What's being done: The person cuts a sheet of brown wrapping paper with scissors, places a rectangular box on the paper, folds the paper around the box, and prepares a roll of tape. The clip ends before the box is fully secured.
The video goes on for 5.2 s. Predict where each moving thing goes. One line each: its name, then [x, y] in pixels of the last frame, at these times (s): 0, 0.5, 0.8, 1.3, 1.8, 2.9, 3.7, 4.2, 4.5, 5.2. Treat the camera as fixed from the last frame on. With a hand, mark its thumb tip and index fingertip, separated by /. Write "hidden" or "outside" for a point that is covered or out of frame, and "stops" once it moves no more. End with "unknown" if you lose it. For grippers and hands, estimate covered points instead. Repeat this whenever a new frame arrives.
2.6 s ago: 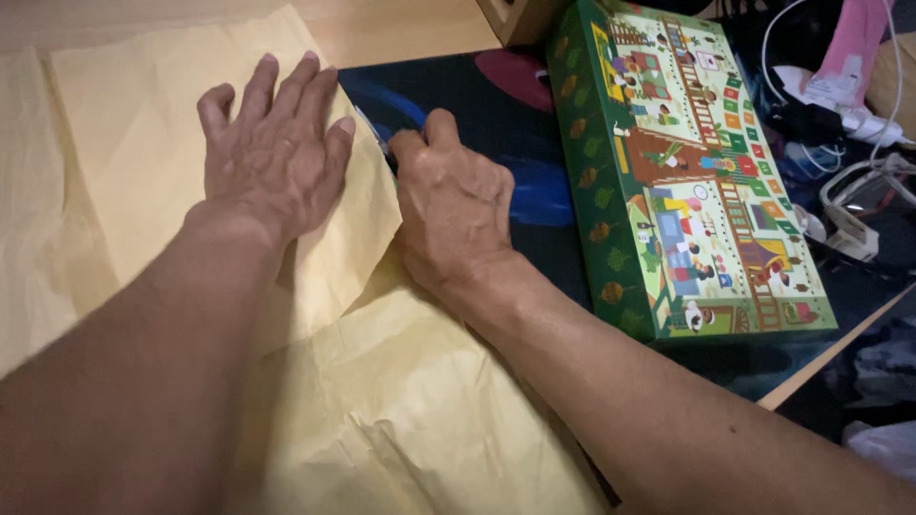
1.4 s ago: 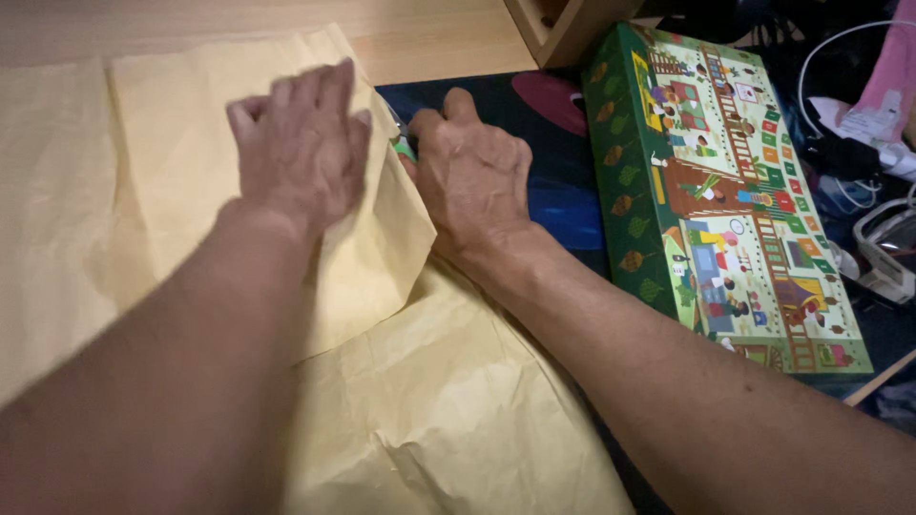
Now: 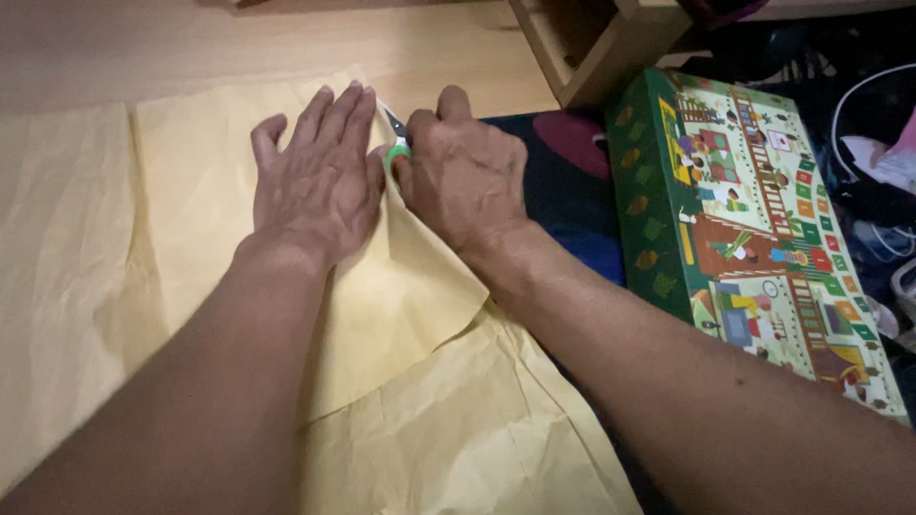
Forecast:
green-handled scissors: [398, 140] [400, 129] [394, 116] [446, 111] [531, 140] stops
green illustrated rectangular box: [751, 250] [751, 250] [751, 250] [751, 250] [751, 250] [751, 250] [745, 254] [738, 220] [735, 225] [325, 320]
large brown wrapping paper sheet: [437, 443] [437, 443] [437, 443] [437, 443] [437, 443] [437, 443] [437, 443] [437, 443] [437, 443] outside
smaller brown paper piece: [279, 243] [290, 244] [284, 244] [285, 241] [174, 264] outside outside outside stops
left hand: [379, 154]/[368, 94] [379, 158]/[364, 94] [381, 161]/[365, 97] [371, 151]/[349, 87] [366, 207]/[337, 144] [595, 342]/[511, 239] [711, 265]/[626, 195] [703, 282]/[644, 212] [684, 263]/[619, 203] [32, 504]/[84, 459]
right hand: [399, 159]/[425, 143] [402, 147]/[425, 125] [394, 138]/[416, 113] [449, 124]/[468, 105] [412, 220]/[455, 219] outside outside [829, 245]/[766, 262] [812, 242]/[729, 266] [235, 390]/[240, 387]

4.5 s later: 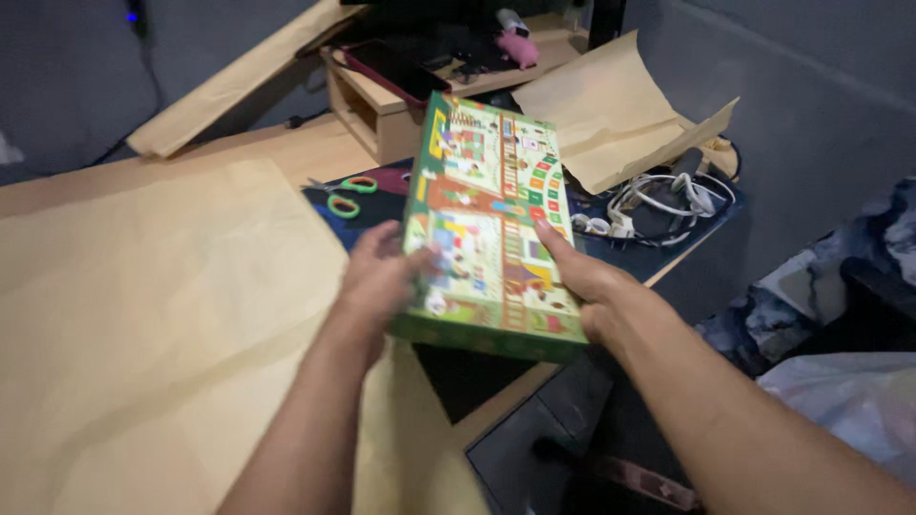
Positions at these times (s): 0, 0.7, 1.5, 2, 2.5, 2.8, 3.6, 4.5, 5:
green illustrated rectangular box: [491, 222] [149, 332] [48, 417] [23, 446] [173, 362] [167, 375] [121, 389] [191, 361] [192, 349]
large brown wrapping paper sheet: [179, 343] [229, 430] [146, 477] [119, 496] [217, 450] [204, 478] [212, 472] stops
left hand: [431, 247]/[401, 222] outside outside/[159, 421] outside/[268, 435] outside/[337, 469] outside/[326, 475] [41, 451]/outside outside outside
right hand: [534, 220]/[500, 251] [84, 383]/[101, 398] [462, 387]/[479, 403] [419, 389]/[418, 401] [517, 300]/[502, 305] [524, 311]/[508, 330] [377, 293]/[394, 291] [300, 236]/[321, 263] [314, 234]/[336, 250]

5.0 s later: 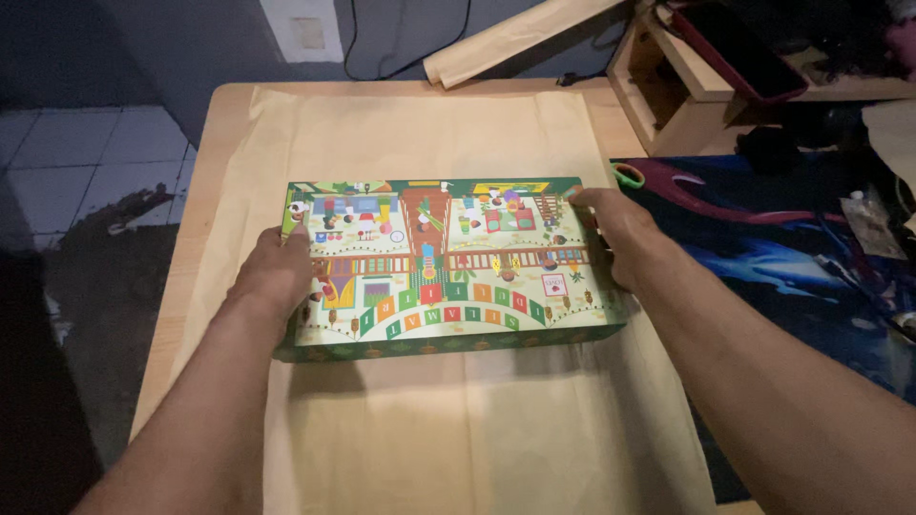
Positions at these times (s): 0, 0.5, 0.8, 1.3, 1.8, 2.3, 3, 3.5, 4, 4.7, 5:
green illustrated rectangular box: [447, 266] [440, 279] [446, 272] [446, 293] [446, 293] [446, 293] [446, 293] [446, 293] [446, 293] [443, 302] [434, 299]
large brown wrapping paper sheet: [444, 375] [444, 375] [444, 375] [444, 375] [457, 378] [471, 384] [491, 387] [483, 431] [438, 429] [427, 413] [420, 408]
left hand: [298, 232]/[282, 236] [395, 197]/[331, 154] [359, 202]/[274, 178] [469, 187]/[434, 134] [466, 194]/[426, 153] [390, 150]/[401, 25] [453, 123]/[465, 117] [463, 227]/[481, 225] [440, 324]/[455, 302] [400, 361]/[396, 269] [374, 336]/[390, 267]
right hand: [573, 195]/[578, 217] [571, 178]/[576, 205] [562, 187]/[571, 210] [578, 157]/[599, 172] [615, 159]/[623, 159] [648, 196]/[646, 188] [672, 217]/[666, 207] [739, 195]/[734, 150] [484, 400]/[479, 290] [478, 362]/[468, 268] [481, 352]/[464, 266]

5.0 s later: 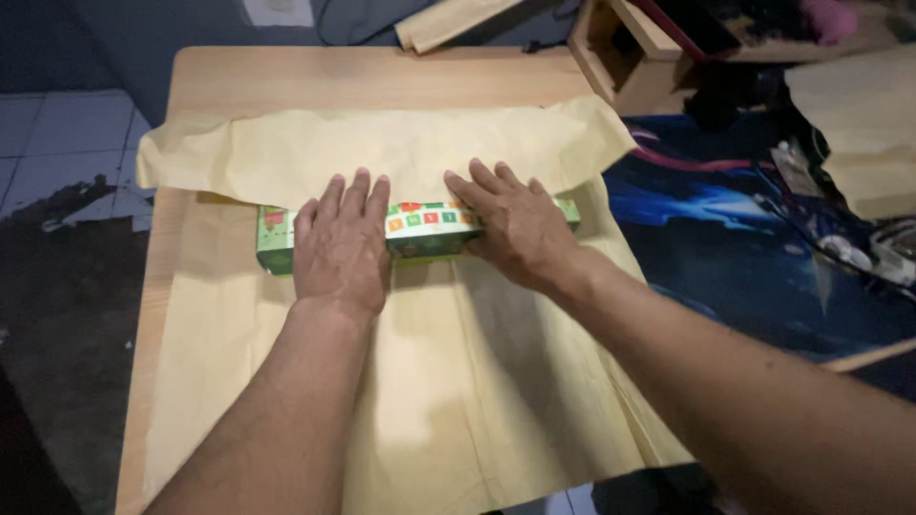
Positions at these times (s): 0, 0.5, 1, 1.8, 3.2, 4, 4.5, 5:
green illustrated rectangular box: [418, 222] [461, 225] [481, 224] hidden [465, 208] [390, 217] stops
large brown wrapping paper sheet: [415, 300] [457, 307] [478, 319] [403, 264] [472, 285] [415, 285] [420, 283] [390, 282]
left hand: [370, 239]/[382, 175] [441, 259]/[450, 198] [461, 264]/[461, 215] [306, 132]/[408, 171] [424, 265]/[415, 210] [363, 232]/[363, 176] [369, 223]/[378, 179] [316, 181]/[283, 162]
right hand: [467, 250]/[449, 173] [664, 309]/[719, 291] [673, 297]/[655, 288] [557, 108]/[537, 124] [845, 193]/[830, 206] [581, 199]/[604, 209] [565, 52]/[561, 45] [397, 186]/[391, 141]

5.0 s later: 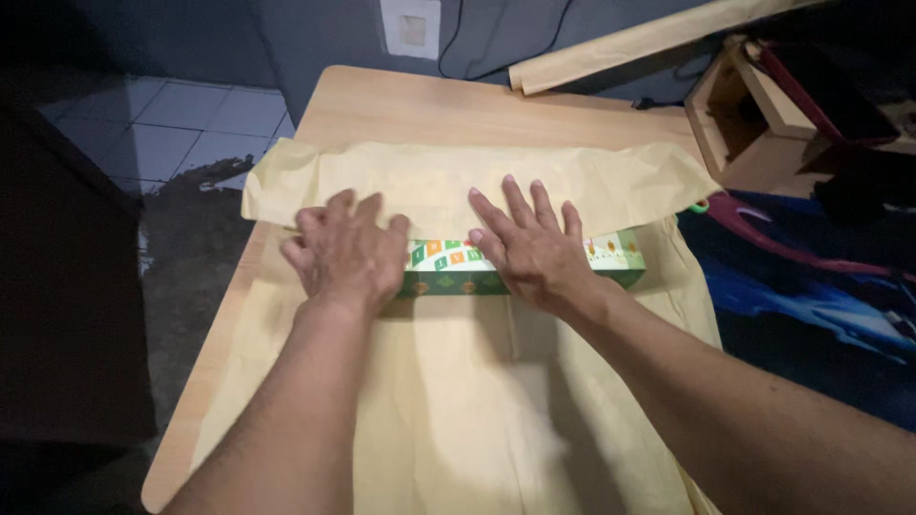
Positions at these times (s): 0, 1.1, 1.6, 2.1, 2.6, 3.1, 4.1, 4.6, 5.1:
green illustrated rectangular box: [455, 260] [503, 294] [502, 290] [484, 273] [474, 264] [483, 261] [526, 246] [558, 221] [550, 298]
large brown wrapping paper sheet: [451, 329] [457, 334] [469, 335] [477, 331] [465, 335] [479, 335] [504, 310] [524, 298] [549, 344]
left hand: [401, 222]/[375, 198] [269, 155]/[263, 176] [480, 280]/[484, 177] [464, 298]/[468, 198] [444, 306]/[499, 244] [475, 291]/[506, 215] [504, 262]/[519, 237] [506, 232]/[496, 205] [504, 248]/[493, 234]
right hand: [476, 237]/[477, 192] [492, 226]/[506, 213] [498, 217]/[516, 207] [495, 309]/[491, 204] [484, 301]/[493, 202] [487, 298]/[500, 204] [680, 230]/[676, 248] [793, 330]/[722, 377] [725, 349]/[696, 337]

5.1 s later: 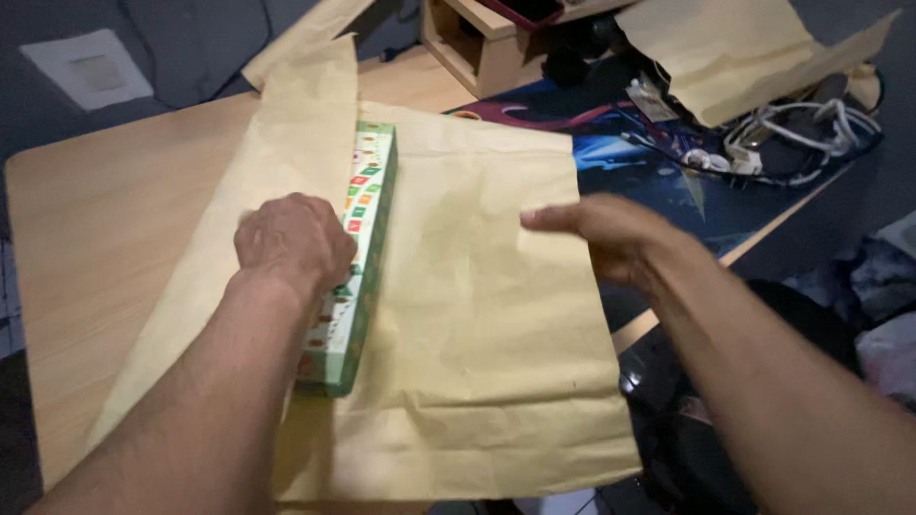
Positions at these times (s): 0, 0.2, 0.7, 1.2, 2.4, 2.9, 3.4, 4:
green illustrated rectangular box: [355, 250] [334, 297] [334, 297] [334, 297] [334, 297] [391, 241] [302, 284] [294, 285]
large brown wrapping paper sheet: [408, 293] [408, 299] [421, 301] [366, 319] [350, 298] [413, 310] [337, 350] [347, 358]
left hand: [326, 235]/[313, 228] [334, 269]/[332, 243] [316, 261]/[316, 219] [264, 244]/[248, 225] [326, 267]/[285, 240] [367, 289]/[354, 230] [266, 308]/[291, 249] [168, 332]/[53, 374]
right hand: [524, 219]/[511, 223] [492, 186]/[483, 187] [447, 166]/[414, 180] [295, 264]/[287, 218] [392, 80]/[414, 132] [472, 211]/[489, 217] [439, 188]/[458, 203] [416, 159]/[409, 158]

